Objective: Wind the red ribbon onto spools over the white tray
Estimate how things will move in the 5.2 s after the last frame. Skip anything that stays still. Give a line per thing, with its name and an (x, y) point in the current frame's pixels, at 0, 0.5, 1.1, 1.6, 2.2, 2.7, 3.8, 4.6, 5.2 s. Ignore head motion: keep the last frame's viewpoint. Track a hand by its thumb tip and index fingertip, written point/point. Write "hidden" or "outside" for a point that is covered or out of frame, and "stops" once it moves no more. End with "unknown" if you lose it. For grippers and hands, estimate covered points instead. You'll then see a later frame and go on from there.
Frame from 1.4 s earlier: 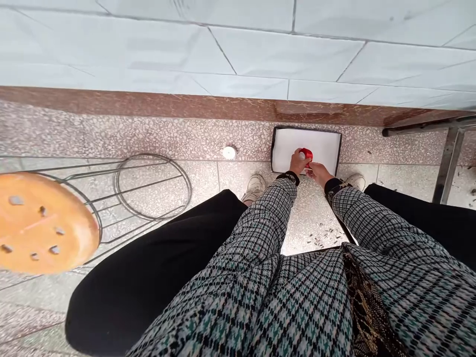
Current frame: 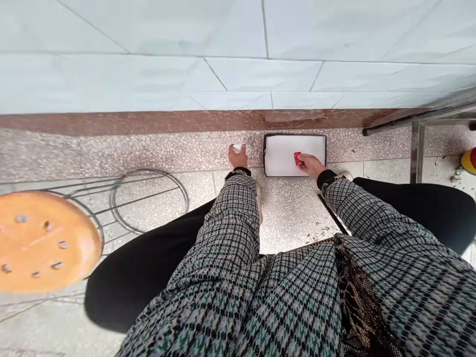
red ribbon: (298, 159) (308, 161) (326, 164) (331, 164) (340, 169) (333, 165) (334, 165) (346, 168) (348, 154)
white spool: (251, 154) (324, 143) (348, 135) (360, 142) (377, 147) (370, 142) hidden (410, 148) (379, 122)

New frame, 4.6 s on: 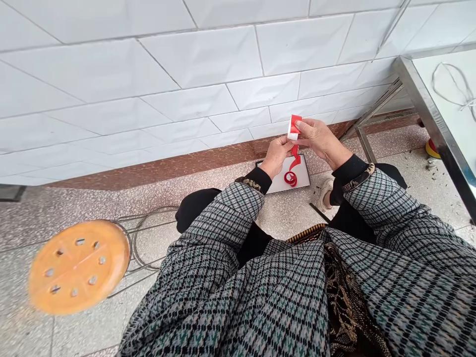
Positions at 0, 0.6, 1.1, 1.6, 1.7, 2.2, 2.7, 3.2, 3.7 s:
red ribbon: (296, 159) (298, 151) (290, 154) (292, 146) (293, 146) (296, 149) (291, 145) (288, 153) (285, 150)
white spool: (294, 128) (295, 124) (295, 123) (302, 116) (304, 112) (307, 107) (296, 117) stops
left hand: (300, 139)/(296, 142) (299, 149)/(299, 141) (293, 140)/(290, 140) (282, 118)/(300, 133) (283, 119)/(302, 139) (288, 134)/(298, 139) (291, 137)/(296, 126) (299, 134)/(294, 140) (283, 126)/(286, 132)
right hand: (285, 118)/(293, 128) (287, 129)/(291, 117) (288, 136)/(288, 111) (297, 115)/(294, 108) (308, 105)/(296, 107) (318, 97)/(298, 106) (288, 120)/(291, 106) (288, 128)/(290, 105) (287, 134)/(287, 107)

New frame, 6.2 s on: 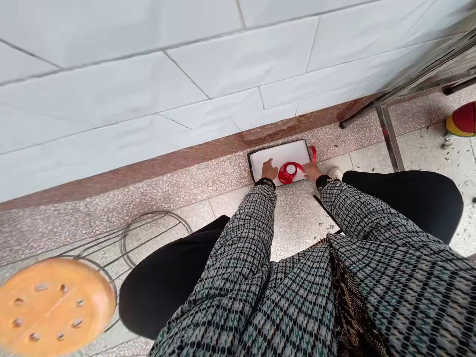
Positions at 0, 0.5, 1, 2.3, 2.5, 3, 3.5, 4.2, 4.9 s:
red ribbon: (289, 173) (289, 173) hidden (288, 177) (289, 175) (289, 176) (289, 198) (295, 185) (276, 184)
white spool: hidden hidden (262, 172) (284, 132) (283, 129) (281, 131) (284, 142) (286, 151) (291, 144)
left hand: (279, 169)/(274, 160) (268, 184)/(266, 172) (267, 174)/(259, 167) (284, 146)/(280, 114) (282, 147)/(282, 113) (278, 149)/(279, 112) (276, 156)/(287, 124) (280, 166)/(289, 134) (291, 153)/(282, 123)

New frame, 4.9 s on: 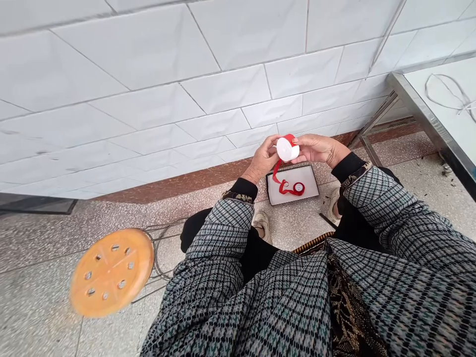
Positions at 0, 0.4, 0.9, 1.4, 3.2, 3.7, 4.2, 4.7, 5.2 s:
red ribbon: (277, 169) (278, 180) (280, 166) (283, 164) (291, 151) (299, 151) (290, 162) (284, 163) (279, 158)
white spool: (287, 148) (287, 143) (287, 142) (290, 138) hidden (323, 105) (290, 126) (287, 127) (286, 130)
left hand: (287, 153)/(283, 139) (281, 145)/(282, 147) (287, 147)/(284, 142) (292, 147)/(289, 150) (299, 149)/(297, 150) (285, 170)/(287, 164) (293, 136)/(290, 141) (296, 134)/(290, 147) (276, 125)/(284, 147)
right hand: (282, 143)/(283, 145) (282, 137)/(283, 140) (282, 133)/(282, 137) (284, 133)/(286, 136) unknown

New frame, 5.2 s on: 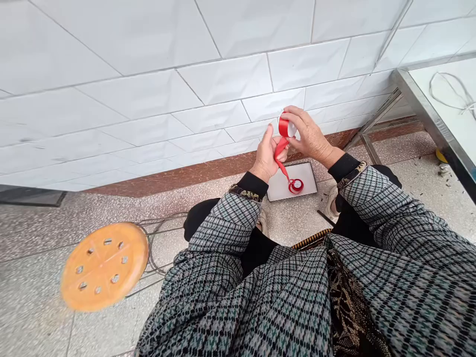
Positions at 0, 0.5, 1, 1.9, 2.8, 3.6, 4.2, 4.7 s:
red ribbon: (279, 154) (280, 151) (281, 149) (286, 157) (281, 152) (284, 166) (283, 167) (281, 152)
white spool: (287, 125) (285, 132) (286, 127) (298, 120) (289, 134) (289, 129) (296, 124) (290, 134)
left hand: (277, 119)/(285, 142) (280, 117)/(291, 139) (285, 121)/(289, 141) (295, 131)/(292, 145) (285, 120)/(290, 143) (289, 126)/(288, 144) (292, 135)/(287, 146) (283, 123)/(287, 145)
right hand: (285, 137)/(275, 116) (287, 141)/(271, 117) (288, 122)/(280, 124) (286, 124)/(288, 108) (288, 143)/(275, 125) (283, 126)/(284, 130) (289, 134)/(295, 116) (288, 142)/(282, 125)

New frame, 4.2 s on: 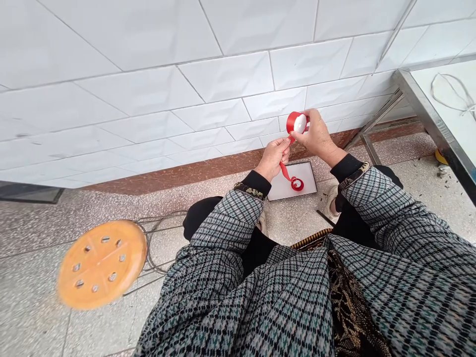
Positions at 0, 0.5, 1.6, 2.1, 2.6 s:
red ribbon: (283, 167) (282, 152) (285, 150) (285, 156) (286, 158)
white spool: (297, 124) (291, 134) (291, 128) hidden hidden
left hand: (293, 135)/(288, 146) (284, 123)/(287, 145) (291, 124)/(289, 143) (294, 135)/(290, 143) (294, 141)/(295, 148)
right hand: (290, 134)/(296, 116) (289, 142)/(283, 125) (285, 126)/(288, 130) unknown

